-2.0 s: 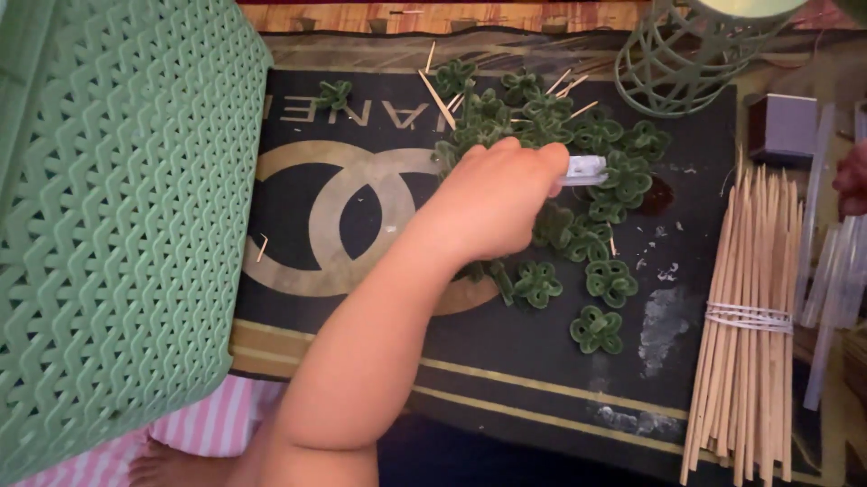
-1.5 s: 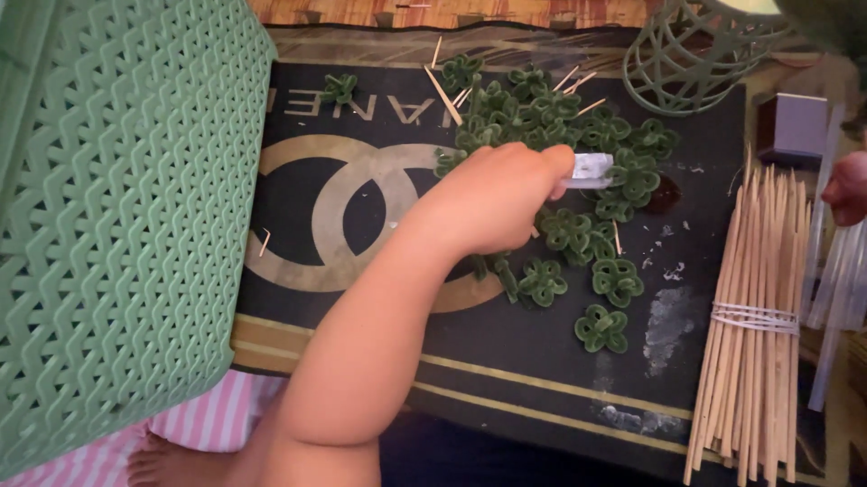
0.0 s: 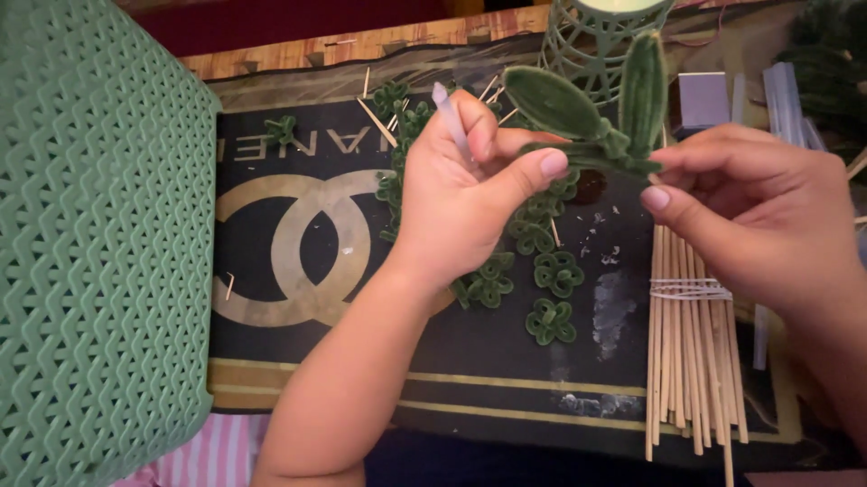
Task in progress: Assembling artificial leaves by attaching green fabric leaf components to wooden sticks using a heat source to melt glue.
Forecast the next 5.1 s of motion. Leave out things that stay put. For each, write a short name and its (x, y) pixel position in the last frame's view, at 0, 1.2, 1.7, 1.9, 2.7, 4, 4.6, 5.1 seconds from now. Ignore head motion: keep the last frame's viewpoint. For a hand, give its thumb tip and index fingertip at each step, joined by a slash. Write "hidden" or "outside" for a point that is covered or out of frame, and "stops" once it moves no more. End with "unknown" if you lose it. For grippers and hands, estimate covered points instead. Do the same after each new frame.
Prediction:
wooden stick with green leaves: (626, 149) (646, 159) (652, 185) (652, 168) (653, 168) (639, 154) (646, 176) (646, 187)
short translucent glue stick: (451, 119) (501, 173) (491, 128) (483, 148) (509, 190) (485, 159) (501, 157) (504, 155)
left hand: (546, 171)/(481, 156) (587, 193)/(522, 195) (577, 204)/(550, 156) (581, 204)/(513, 188) (604, 214)/(530, 215) (579, 193)/(511, 189) (586, 202)/(519, 194) (586, 209)/(523, 192)
right hand: (657, 203)/(653, 171) (672, 179)/(686, 187) (674, 202)/(688, 196) (681, 183)/(727, 166) (680, 179)/(673, 169) (679, 178)/(664, 165) (665, 212)/(686, 181) (666, 202)/(695, 203)

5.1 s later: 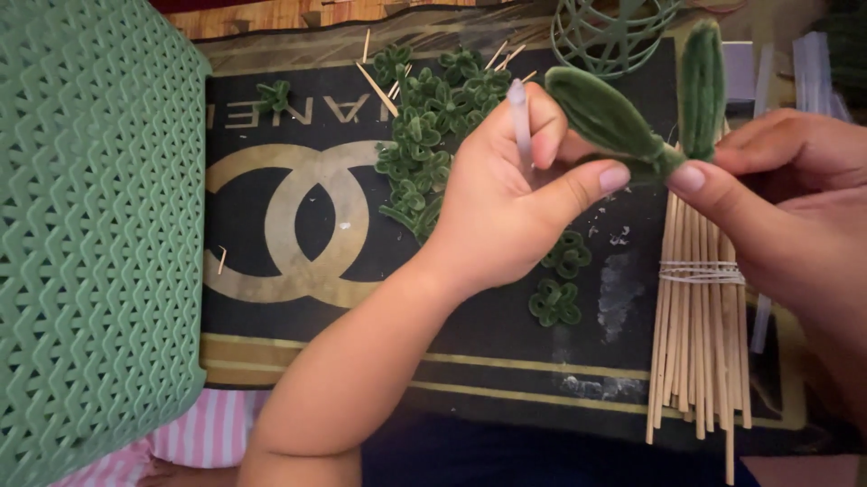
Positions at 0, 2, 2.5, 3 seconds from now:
wooden stick with green leaves: (673, 160) hidden hidden (732, 86)
short translucent glue stick: (520, 122) (398, 106) (350, 53) (366, 35)
long green fabric leaf: hidden (435, 227) (410, 159) (434, 195)
left hand: (608, 183)/(540, 164) (410, 185)/(380, 142) (390, 146)/(364, 99) (409, 109)/(372, 72)

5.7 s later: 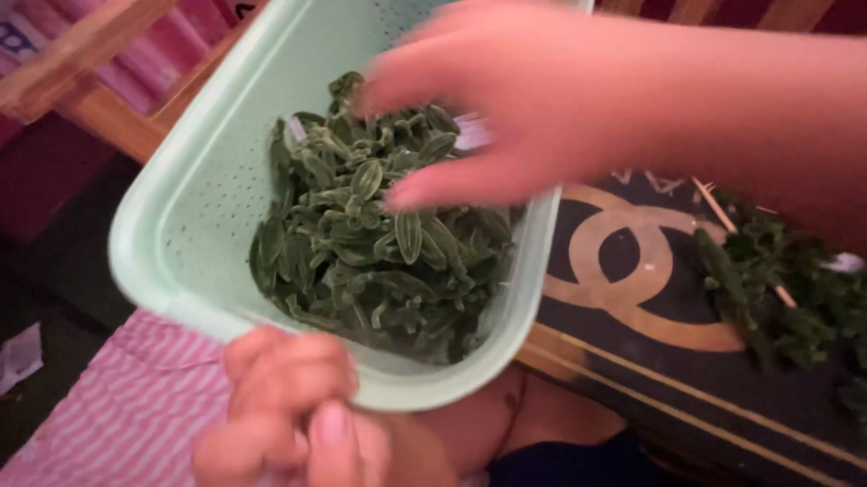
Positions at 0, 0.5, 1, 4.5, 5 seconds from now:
mint green plastic basket: (345, 189) (360, 201) (372, 212) (394, 110) (394, 110)
handful of green fabric leaves: hidden hidden (348, 196) (779, 154) (779, 154)
right hand: (425, 196)/(385, 105) (389, 309)/(284, 178) (393, 238)/(314, 148) unknown

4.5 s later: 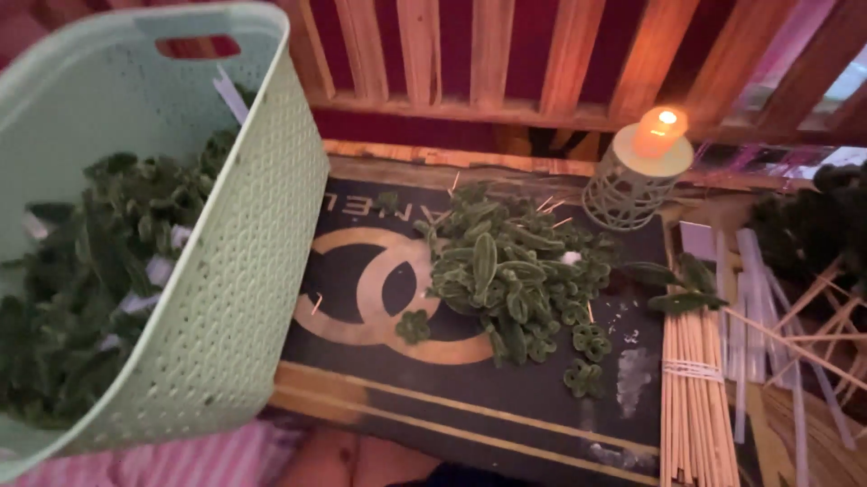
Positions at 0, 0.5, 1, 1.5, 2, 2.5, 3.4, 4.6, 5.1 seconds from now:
wooden stick with green leaves: (704, 300) (704, 300) (715, 293) (772, 199) (726, 212) (717, 216) (714, 219) (775, 189) (745, 181)
short translucent glue stick: hidden (548, 178) (647, 114) (644, 103) (644, 112) (648, 112) (645, 114) (644, 113) (652, 113)

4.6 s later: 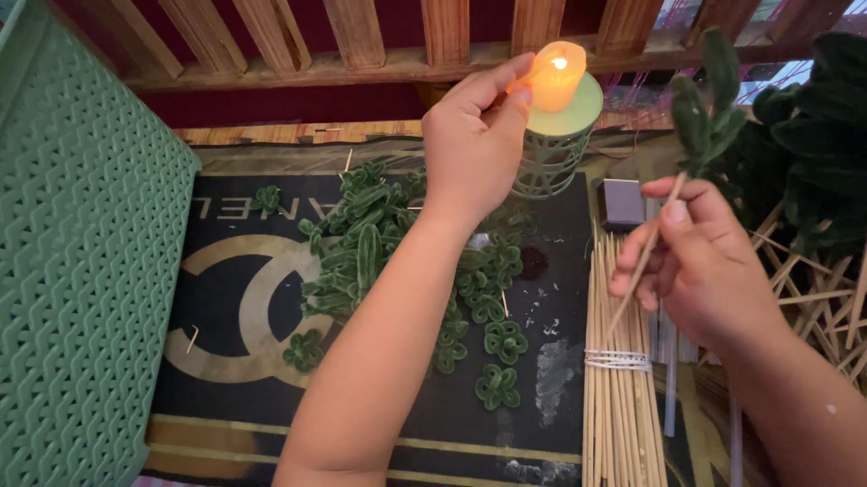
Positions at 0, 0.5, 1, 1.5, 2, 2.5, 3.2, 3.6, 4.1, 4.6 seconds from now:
wooden stick with green leaves: (691, 165) (658, 155) (659, 149) (646, 152) (640, 156) (645, 156) (671, 154) (627, 171) (558, 232) (541, 241)
short translucent glue stick: (524, 80) (534, 79) (629, 176) (637, 183) (630, 201) (637, 194) (561, 189) (491, 184) (354, 212) (414, 165)
single green fabric leaf: hidden hidden hidden hidden hidden hidden hidden hidden (378, 265) (440, 242)
left hand: (522, 96)/(528, 66) (525, 106)/(527, 70) (622, 188)/(636, 164) (623, 199)/(631, 177) (631, 180)/(602, 188) (626, 170)/(580, 198) (610, 154)/(566, 191) (479, 228)/(458, 236) (369, 279)/(336, 257) (463, 256)/(432, 233)
right hand: (673, 204)/(649, 191) (659, 224)/(624, 204) (649, 219)/(617, 221) (646, 225)/(614, 222) (642, 233)/(611, 225) (646, 231)/(613, 226) (657, 228)/(626, 225) (636, 248)/(602, 247) (597, 287)/(564, 277) (597, 283)/(566, 278)

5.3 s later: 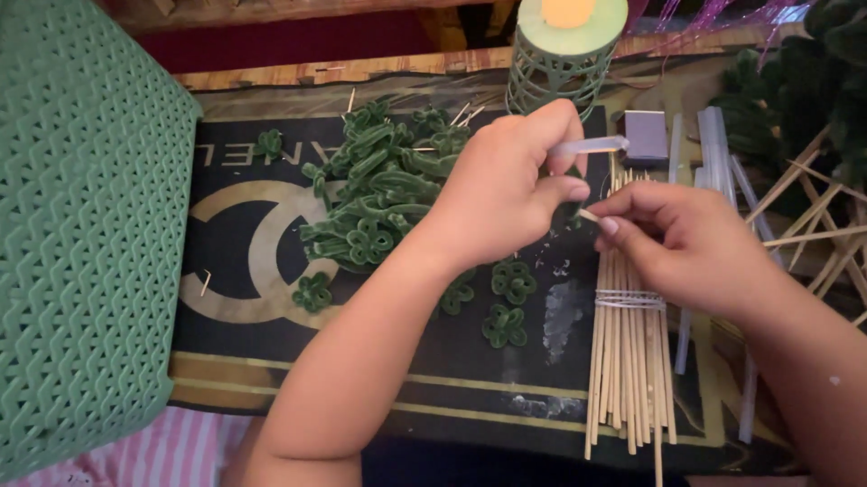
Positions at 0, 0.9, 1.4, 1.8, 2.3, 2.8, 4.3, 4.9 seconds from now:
wooden stick with green leaves: (577, 210) (594, 204) (583, 218) (575, 223) (585, 215) (572, 225) (742, 67) (725, 76)
short translucent glue stick: (591, 145) (576, 131) (571, 140) (583, 181) (590, 152) (570, 131) outside outside
single green fabric leaf: (566, 200) (579, 195) (566, 211) (558, 209) (571, 210) (550, 218) (785, 8) (765, 15)
left hand: (568, 194)/(561, 171) (575, 174)/(550, 165) (561, 191)/(535, 178) (548, 206)/(532, 192) (559, 201)/(551, 183) (559, 196)/(528, 172) outside outside
right hand: (614, 231)/(595, 229) (606, 222)/(621, 204) (596, 240)/(610, 220) (590, 252)/(606, 230) (604, 224)/(622, 216) (593, 234)/(612, 231) (729, 120)/(730, 100) (721, 125)/(722, 106)

